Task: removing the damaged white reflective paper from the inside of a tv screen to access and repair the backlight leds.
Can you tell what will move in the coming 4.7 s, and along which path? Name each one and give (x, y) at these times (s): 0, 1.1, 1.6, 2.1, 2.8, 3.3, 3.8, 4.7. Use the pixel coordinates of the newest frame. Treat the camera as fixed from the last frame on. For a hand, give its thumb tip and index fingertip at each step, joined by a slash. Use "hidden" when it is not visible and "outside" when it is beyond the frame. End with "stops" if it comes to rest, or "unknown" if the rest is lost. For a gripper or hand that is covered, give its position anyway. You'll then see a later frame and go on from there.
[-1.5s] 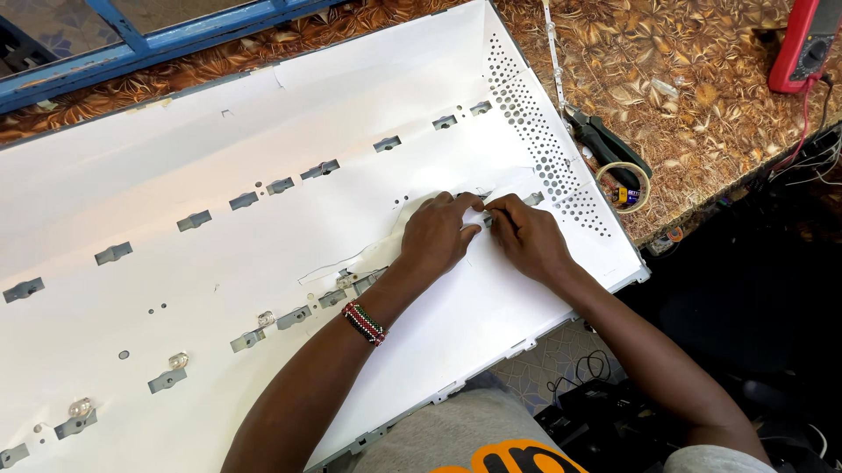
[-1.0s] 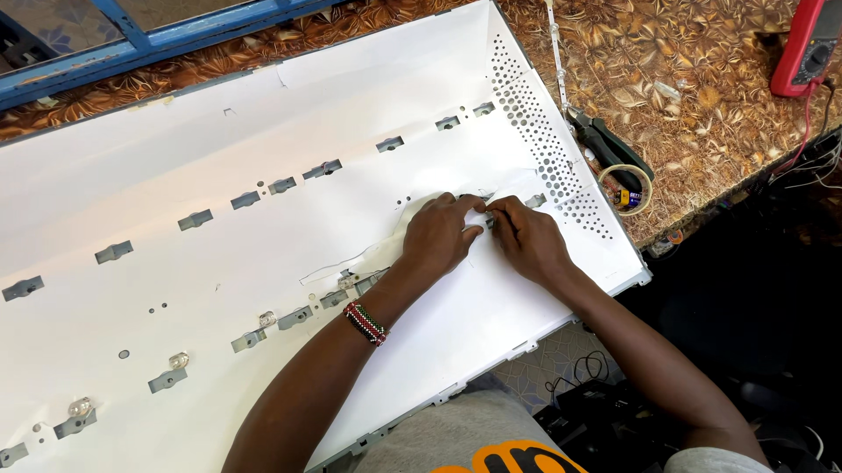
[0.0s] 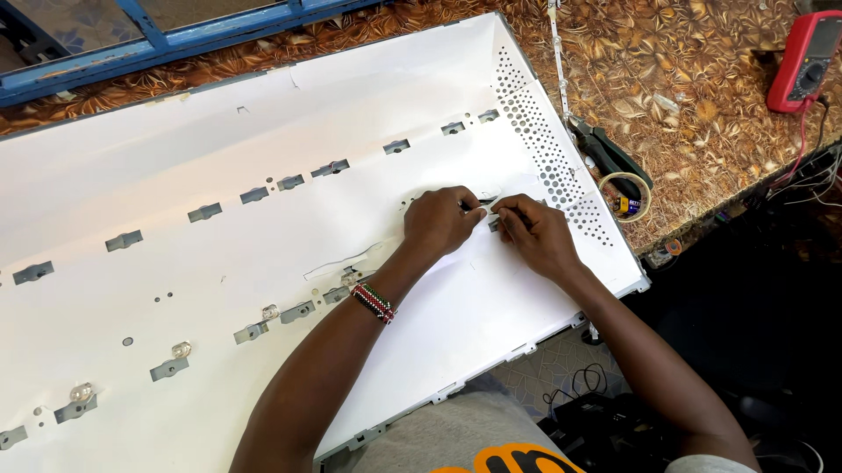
right hand: (505, 211)/(497, 213) (503, 213)/(492, 210) (500, 215)/(491, 214) (500, 220)/(487, 219) (498, 223)/(483, 225) (490, 216)/(483, 219) (489, 218)/(483, 223) (490, 217)/(491, 215)

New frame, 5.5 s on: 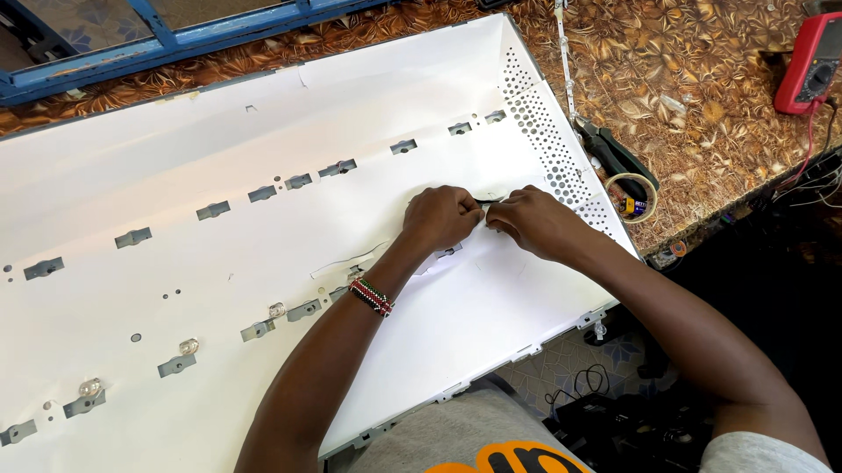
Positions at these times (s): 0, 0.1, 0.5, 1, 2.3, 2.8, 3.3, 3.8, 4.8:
right hand: (496, 226)/(491, 225) (497, 227)/(492, 226) (517, 225)/(513, 221) (517, 227)/(501, 217) (493, 217)/(485, 215) (493, 218)/(487, 216) (499, 220)/(488, 215) (502, 212)/(494, 209) (489, 226)/(490, 227)

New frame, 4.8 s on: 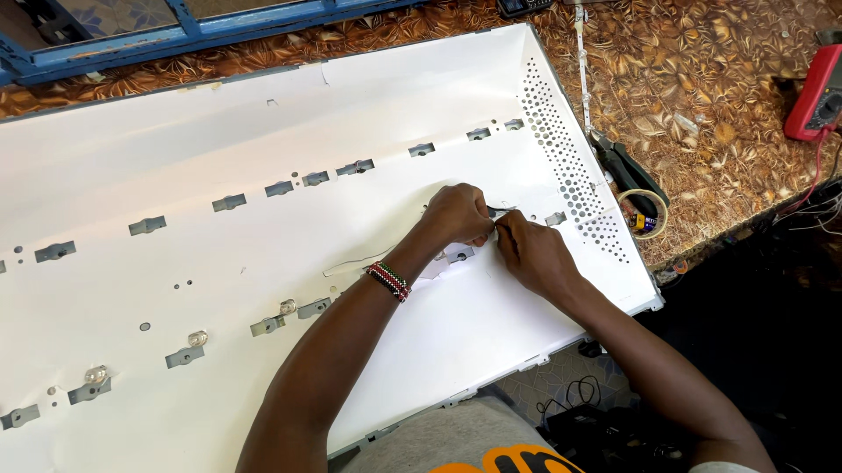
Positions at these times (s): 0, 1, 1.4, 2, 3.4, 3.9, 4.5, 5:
small metal blade: (496, 225) (516, 230) (513, 229) (526, 227) hidden (526, 223) (526, 226) (531, 228)
left hand: (490, 230)/(485, 227) (486, 229)/(491, 219) (489, 225)/(491, 230) (496, 211)/(489, 219) (512, 219)/(509, 212) (513, 215)/(508, 205) (510, 223)/(508, 214) (512, 221)/(508, 212)
right hand: (505, 232)/(505, 234) (530, 228)/(521, 227) (530, 229)/(520, 227) (537, 227)/(522, 221) (542, 244)/(522, 232) (536, 225)/(527, 225) (536, 228)/(528, 229) (541, 234)/(530, 231)

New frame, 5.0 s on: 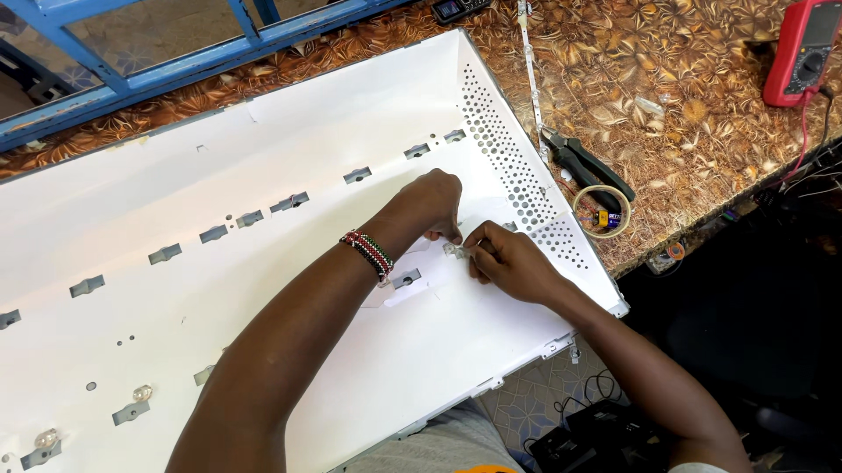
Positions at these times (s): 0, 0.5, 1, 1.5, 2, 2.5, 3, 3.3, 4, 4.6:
small metal blade: (468, 247) (519, 282) (541, 284) (538, 283) (536, 282) (533, 283) (530, 284) (522, 276) (465, 250) (458, 255)
left hand: (453, 240)/(448, 231) (470, 234)/(473, 235) (452, 222)/(452, 227) (419, 285)/(440, 265) (431, 280)/(443, 258) (439, 291)/(444, 260) (445, 301)/(446, 266) (434, 298)/(439, 262) stops
right hand: (478, 252)/(469, 250) (531, 291)/(518, 281) (554, 286)/(540, 276) (550, 287)/(536, 278) (547, 286)/(534, 277) (544, 286)/(530, 278) (542, 287)/(528, 278) (534, 286)/(525, 270) (470, 256)/(466, 252) (470, 250)/(471, 258)

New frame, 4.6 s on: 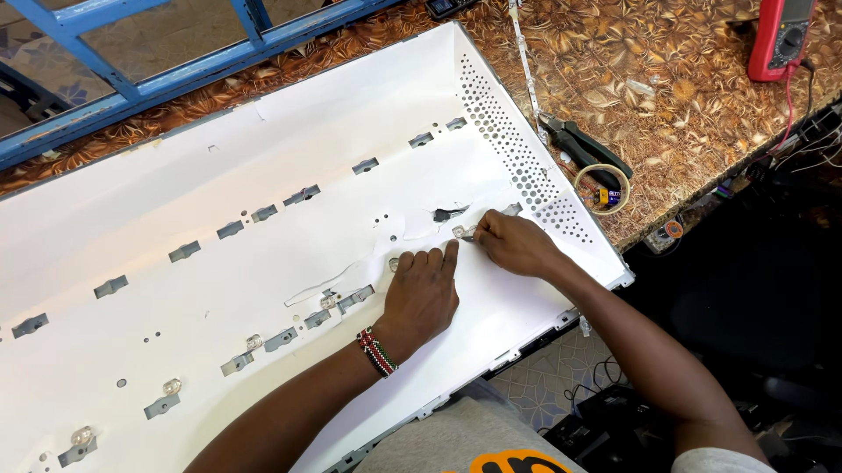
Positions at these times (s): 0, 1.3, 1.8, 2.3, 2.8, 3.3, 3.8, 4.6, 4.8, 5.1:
small metal blade: (470, 239) (544, 244) (550, 239) (540, 218) (526, 209) (524, 212) (526, 210) (523, 202) (520, 206) (515, 210)
left hand: (450, 283)/(452, 245) (463, 237)/(463, 226) (466, 239)/(469, 237) (509, 218)/(511, 199) (509, 215)/(514, 192) (511, 222)/(513, 192) (511, 222)/(513, 192) (510, 222)/(509, 194) stops
right hand: (481, 232)/(483, 241) (553, 247)/(551, 248) (561, 245)/(553, 239) (552, 223)/(543, 212) (534, 209)/(527, 203) (531, 213)/(527, 209) (533, 211)/(528, 207) (534, 197)/(526, 191) (527, 203)/(521, 200) (528, 212)/(517, 208)

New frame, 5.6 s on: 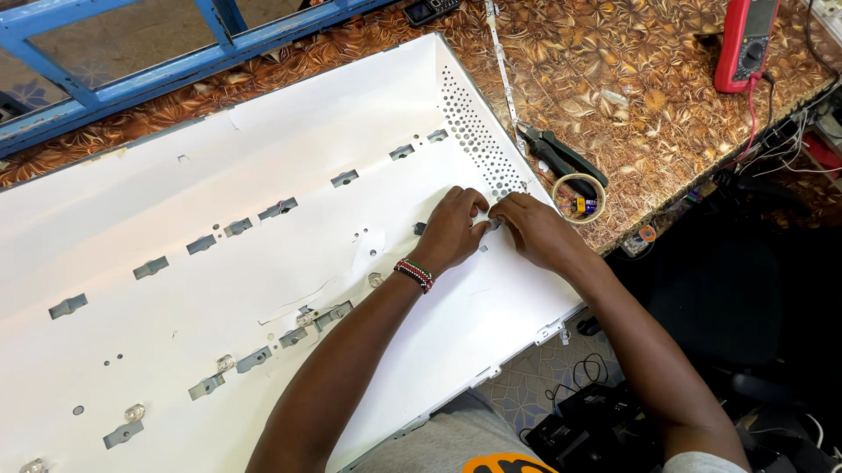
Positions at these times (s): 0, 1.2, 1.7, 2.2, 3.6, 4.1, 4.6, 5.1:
small metal blade: (493, 219) hidden hidden hidden (506, 207) stops
left hand: (483, 226)/(484, 209) (483, 226)/(482, 205) (483, 227)/(481, 204) (483, 226)/(481, 204) (493, 206)/(488, 209) stops
right hand: (507, 224)/(496, 218) (498, 218)/(490, 213) (503, 212)/(493, 206) (505, 213)/(496, 205) (516, 205)/(506, 204) stops

